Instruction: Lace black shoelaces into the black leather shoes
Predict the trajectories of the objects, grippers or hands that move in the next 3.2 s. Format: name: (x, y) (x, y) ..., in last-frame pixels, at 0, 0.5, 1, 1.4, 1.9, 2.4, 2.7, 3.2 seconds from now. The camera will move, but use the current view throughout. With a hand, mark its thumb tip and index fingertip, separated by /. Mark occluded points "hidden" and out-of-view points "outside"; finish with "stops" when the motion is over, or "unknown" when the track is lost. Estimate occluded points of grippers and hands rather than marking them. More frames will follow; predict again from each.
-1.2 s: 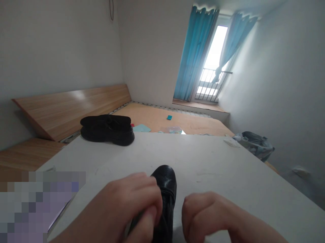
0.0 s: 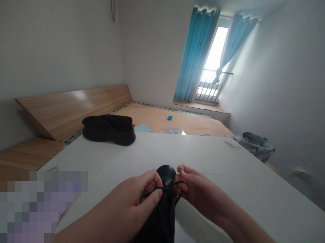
black leather shoe: (161, 209) (158, 208) (158, 208) (158, 215) (157, 215) (159, 211) stops
black shoelace: (170, 186) (162, 189) (163, 189) (176, 182) (171, 192) (164, 197) (175, 165) (164, 190)
left hand: (161, 191)/(161, 200) (130, 167)/(123, 181) (131, 156)/(130, 152) (152, 192)/(160, 191) (155, 184)/(158, 192) (140, 177)/(142, 189) (135, 180)/(158, 175) (141, 184)/(139, 194)
right hand: (180, 172)/(181, 178) (188, 190)/(197, 193) (198, 154)/(205, 163) (195, 154)/(200, 159) (186, 182)/(182, 171) (198, 172)/(192, 179) (195, 162)/(194, 174) (183, 221)/(183, 218)

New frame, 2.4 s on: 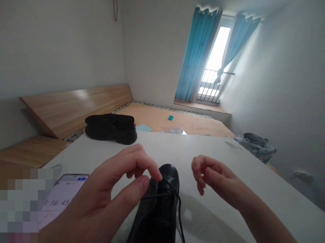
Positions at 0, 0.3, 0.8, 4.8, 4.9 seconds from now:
black leather shoe: (160, 206) (160, 206) (160, 206) (174, 231) (169, 215)
black shoelace: (168, 192) (178, 162) (166, 187) (212, 194) (212, 194)
black insole: hidden hidden hidden (188, 162) (194, 137)
left hand: (144, 173)/(146, 185) (140, 176)/(161, 171) (144, 182)/(141, 191) (159, 228)/(173, 211) (158, 238)/(175, 205)
right hand: (199, 169)/(194, 177) (196, 160)/(195, 172) (184, 218)/(185, 215) (238, 121)/(237, 133) (250, 113)/(247, 126)

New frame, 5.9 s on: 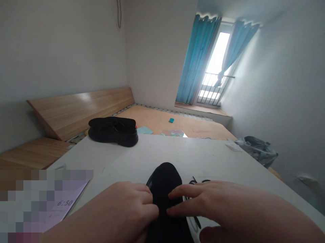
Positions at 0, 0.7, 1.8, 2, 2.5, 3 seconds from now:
black leather shoe: (155, 216) (162, 220) (163, 217) (163, 217) (162, 219) (161, 229)
black shoelace: (195, 186) (195, 186) (196, 157) (201, 167) (170, 186) (161, 193)
left hand: (142, 225)/(150, 232) (150, 228)/(154, 230) (150, 227)/(149, 235) (148, 228)/(150, 235) (145, 224)/(153, 230) (147, 210)/(151, 219)
right hand: (205, 239)/(165, 218) (190, 217)/(169, 187) (202, 144)/(210, 144) (206, 141)/(219, 144) (178, 191)/(166, 170) (168, 218)/(158, 228)

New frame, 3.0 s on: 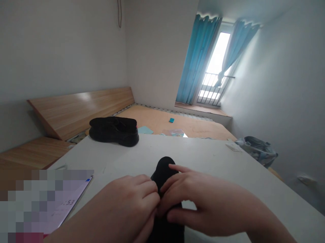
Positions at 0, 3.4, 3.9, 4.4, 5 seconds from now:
black leather shoe: (162, 228) (100, 150) stops
black shoelace: (164, 192) (99, 129) stops
black insole: (168, 196) (93, 133) stops
black leather shoe: (114, 135) (133, 136) (162, 170) (164, 204) hidden
black insole: (113, 122) (130, 123) (169, 154) (174, 199) (174, 199)
black shoelace: (115, 124) (129, 124) (164, 149) (165, 182) (168, 174)
right hand: (170, 217)/(160, 227) (139, 139)/(146, 130) (174, 182)/(179, 164) unknown

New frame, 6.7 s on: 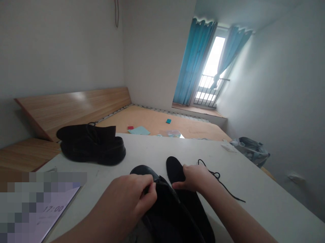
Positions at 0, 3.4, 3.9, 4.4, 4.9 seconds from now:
black leather shoe: (165, 209) (148, 226) (149, 231) (150, 220) (152, 219)
black insole: (187, 194) (166, 188) (163, 205) (158, 232) (160, 236)
left hand: (153, 183)/(146, 200) (122, 232)/(146, 180) (123, 231)/(147, 181) (125, 230)/(148, 179) (123, 231)/(147, 180)
right hand: (174, 186)/(185, 174) (142, 225)/(139, 202) unknown

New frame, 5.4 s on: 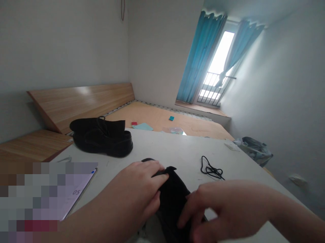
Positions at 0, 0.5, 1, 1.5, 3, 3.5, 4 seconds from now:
black leather shoe: (170, 201) (178, 204) (170, 203) (165, 196) (165, 196) (170, 199) (168, 199)
black shoelace: (213, 171) (210, 170) (185, 158) (169, 155) (173, 152) (167, 155) (157, 155)
left hand: (158, 194)/(171, 180) (174, 242)/(173, 207) (143, 217)/(153, 228) (171, 160)/(169, 151) (139, 132)/(132, 130) (173, 172)/(172, 182) (171, 180)/(170, 185)
right hand: (195, 241)/(184, 236) (213, 178)/(208, 172) (190, 147)/(187, 152) (168, 148)/(170, 152) (223, 120)/(219, 125) (187, 178)/(187, 182) (183, 183)/(186, 188)

